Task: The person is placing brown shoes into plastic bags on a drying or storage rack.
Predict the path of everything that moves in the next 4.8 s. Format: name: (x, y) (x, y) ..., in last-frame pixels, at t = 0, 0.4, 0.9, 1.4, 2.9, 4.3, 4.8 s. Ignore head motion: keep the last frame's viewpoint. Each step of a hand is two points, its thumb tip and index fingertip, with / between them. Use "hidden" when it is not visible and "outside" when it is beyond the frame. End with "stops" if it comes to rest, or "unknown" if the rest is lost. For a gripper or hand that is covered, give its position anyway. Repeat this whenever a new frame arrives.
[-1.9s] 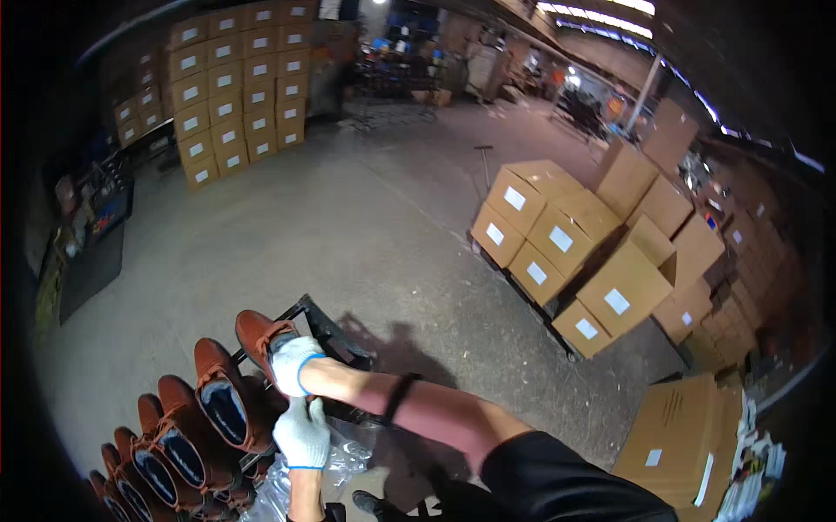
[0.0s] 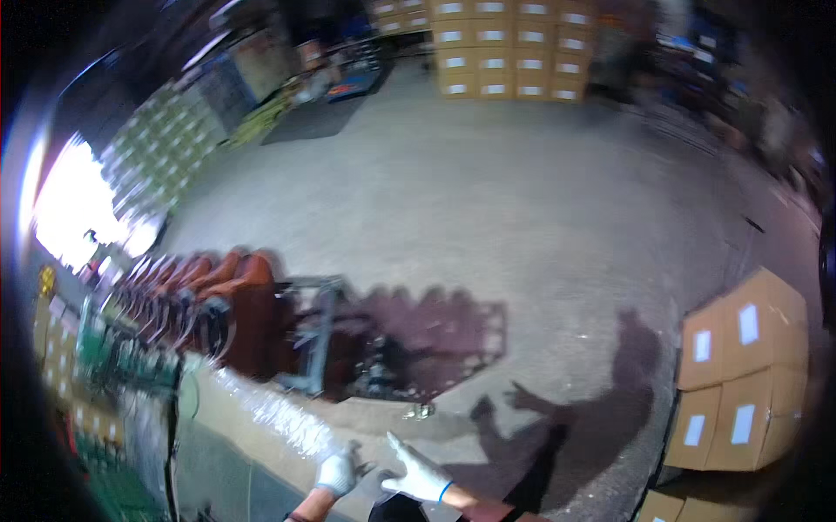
long strip of clear plastic air bags: (281, 418) (196, 432) (203, 415) (218, 395) (197, 380) (181, 374) (177, 374)
clear plastic air bag: hidden (301, 486) (315, 447) hidden hidden hidden hidden
left hand: (372, 467)/(357, 451) (277, 494)/(277, 479) (264, 393)/(261, 374) (278, 421)/(283, 415) (239, 406)/(244, 402) (215, 397)/(221, 390) (216, 386)/(219, 385)
right hand: (384, 481)/(389, 436) (281, 475)/(281, 452) (326, 444)/(326, 435) (288, 385)/(294, 382) (220, 367)/(218, 358) (201, 365)/(204, 361) (202, 356)/(208, 356)

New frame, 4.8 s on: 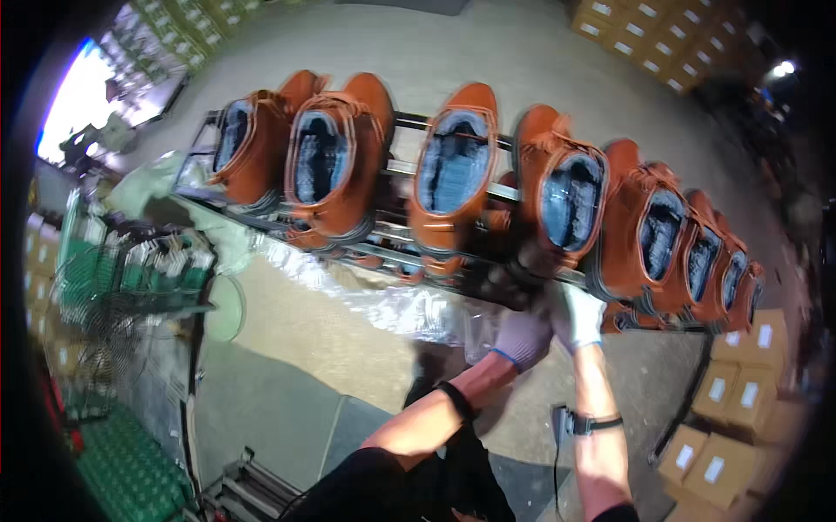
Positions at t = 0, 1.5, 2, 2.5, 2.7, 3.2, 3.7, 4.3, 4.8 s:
long strip of clear plastic air bags: (379, 305) (343, 288) (291, 308) (314, 290) (297, 297) (306, 294) (249, 279) (278, 268) (252, 270)
brown fur-lined shoe: hidden hidden (396, 261) (445, 275) (416, 278) (395, 252) hidden hidden hidden
brown fur-lined shoe: hidden (327, 208) (327, 208) (327, 208) (327, 208) (327, 208) (341, 228) (360, 235) (334, 215)
clear plastic air bag: hidden hidden (532, 357) (478, 271) hidden hidden hidden hidden hidden
clear plastic air bag: hidden hidden hidden hidden hidden (441, 317) (402, 306) (372, 239) hidden
left hand: (545, 330)/(541, 328) (509, 301)/(505, 299) (427, 299)/(426, 293) (452, 319)/(453, 314) (423, 322)/(424, 322) (436, 327)/(436, 316) (339, 261)/(339, 260) (360, 292)/(357, 295) (307, 317)/(315, 300)
right hand: (555, 290)/(558, 288) (519, 288)/(526, 277) (559, 360)/(560, 347) (472, 274)/(477, 269) (416, 282)/(427, 276) (448, 303)/(447, 280) (431, 311)/(442, 296) (341, 238)/(367, 244) (321, 298)/(325, 286)

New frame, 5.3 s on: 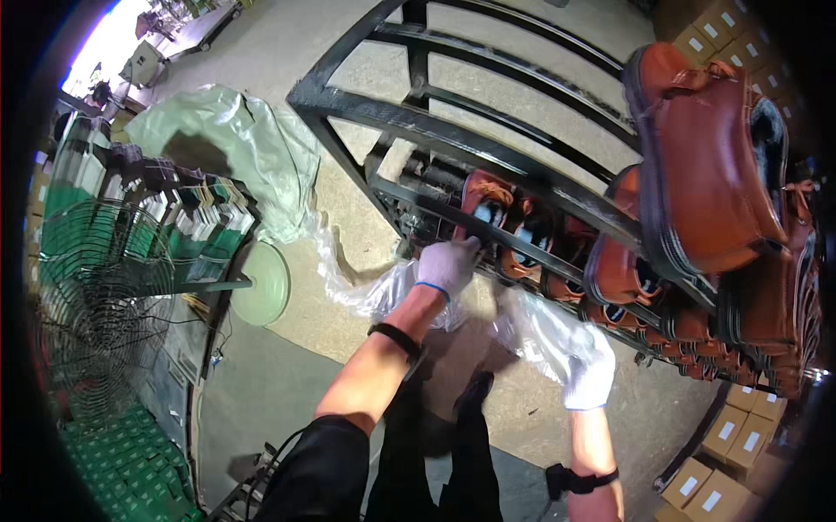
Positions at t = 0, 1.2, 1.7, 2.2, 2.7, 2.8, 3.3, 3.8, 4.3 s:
long strip of clear plastic air bags: (366, 294) (373, 295) (398, 292) (416, 292) (398, 313) (406, 313) (426, 298) (436, 295) (426, 298)
clear plastic air bag: hidden (504, 360) (539, 290) hidden hidden hidden hidden hidden hidden
clear plastic air bag: hidden hidden hidden hidden (508, 369) (553, 380) (559, 311) hidden hidden
left hand: (473, 259)/(469, 250) (457, 326)/(450, 323) (516, 309)/(513, 305) (516, 315)/(508, 309) (504, 356)/(499, 342) (518, 352)/(510, 345) (544, 337)/(537, 329) (555, 327)/(548, 320) (527, 367)/(527, 362)
right hand: (577, 337)/(577, 328) (534, 363)/(530, 352) (557, 298)/(558, 289) (511, 256)/(527, 264) (545, 360)/(542, 342) (579, 375)/(575, 365) (572, 308)/(572, 306) (555, 296)/(563, 295) (552, 394)/(561, 363)

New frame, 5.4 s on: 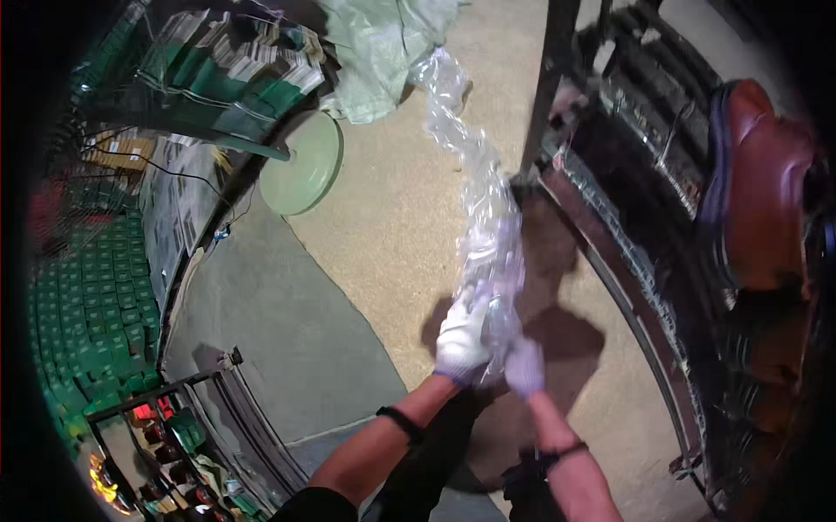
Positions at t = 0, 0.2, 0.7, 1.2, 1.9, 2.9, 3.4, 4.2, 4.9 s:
long strip of clear plastic air bags: (486, 215) (466, 313) hidden hidden (703, 521) hidden hidden hidden hidden
left hand: (493, 339)/(491, 301) (470, 474)/(522, 446) outside outside (743, 465)/(750, 454) outside/(760, 475) (754, 473)/(752, 460) (715, 493)/(726, 475) (736, 508)/(735, 497)
right hand: (504, 349)/(503, 346) (539, 469)/(530, 451) outside outside unknown

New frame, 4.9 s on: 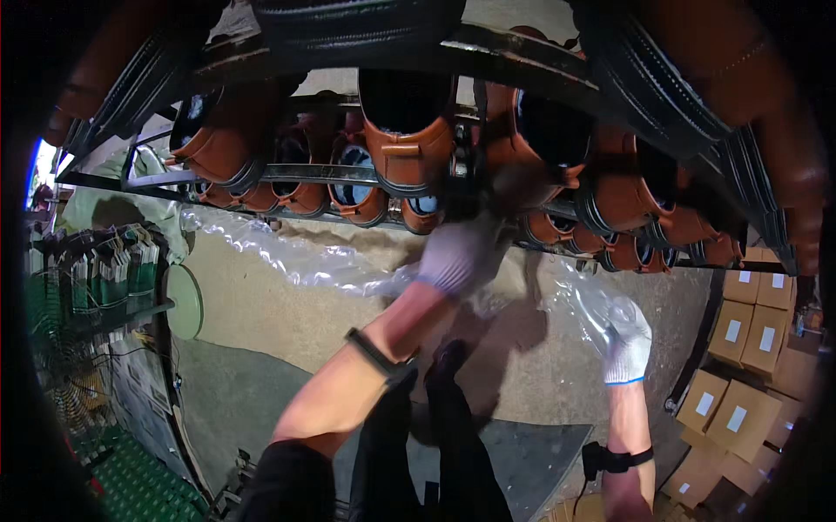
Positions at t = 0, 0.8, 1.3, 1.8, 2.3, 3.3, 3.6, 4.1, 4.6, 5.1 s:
long strip of clear plastic air bags: (327, 268) (312, 269) (350, 291) (381, 262) (372, 272) (430, 267) (417, 274) (466, 264) (487, 288) (457, 291)
clear plastic air bag: hidden hidden (526, 329) (563, 251) hidden hidden hidden hidden hidden hidden
left hand: (486, 242)/(478, 237) (486, 261)/(481, 259) (481, 312)/(474, 300) (525, 276)/(526, 264) (528, 270)/(521, 267) (575, 277)/(575, 266) (557, 286)/(555, 278) (550, 308)/(550, 278) (617, 283)/(621, 257) (581, 296)/(575, 291)
right hand: (612, 305)/(611, 296) (483, 226)/(489, 219) (562, 325)/(558, 317) (564, 242)/(564, 229) (523, 226)/(534, 228) (600, 240)/(600, 225) (579, 254)/(579, 242) (567, 296)/(561, 283) (678, 308)/(679, 298) (608, 259)/(612, 245)

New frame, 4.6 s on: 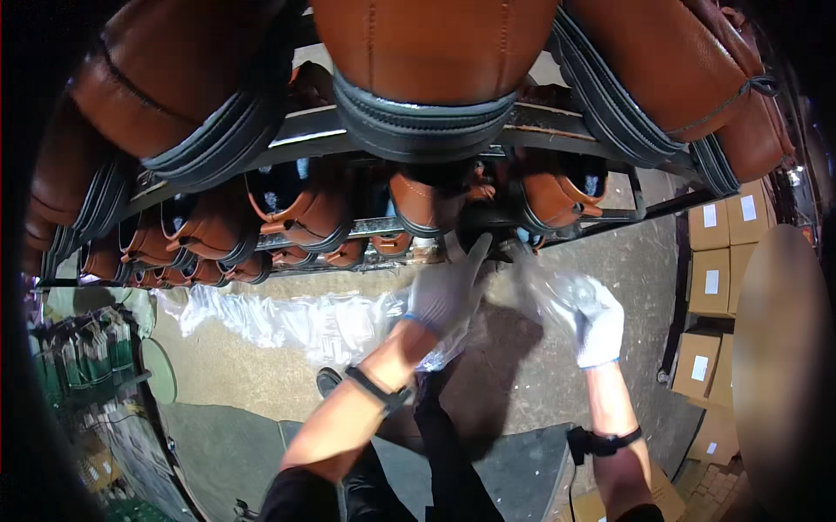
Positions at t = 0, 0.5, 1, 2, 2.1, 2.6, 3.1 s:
long strip of clear plastic air bags: (307, 324) (296, 329) (328, 305) (348, 298) (351, 300) (279, 317) (227, 334)
left hand: (474, 286)/(474, 254) (448, 307)/(441, 303) (454, 284)/(457, 261) (510, 285)/(508, 273) (510, 288)/(507, 277) (459, 269)/(456, 269) (291, 428)/(297, 431)
right hand: (579, 295)/(577, 282) (445, 263)/(448, 245) (469, 292)/(475, 259) (527, 240)/(528, 239) (519, 235)/(520, 235) (450, 227)/(448, 217) (527, 304)/(535, 288)

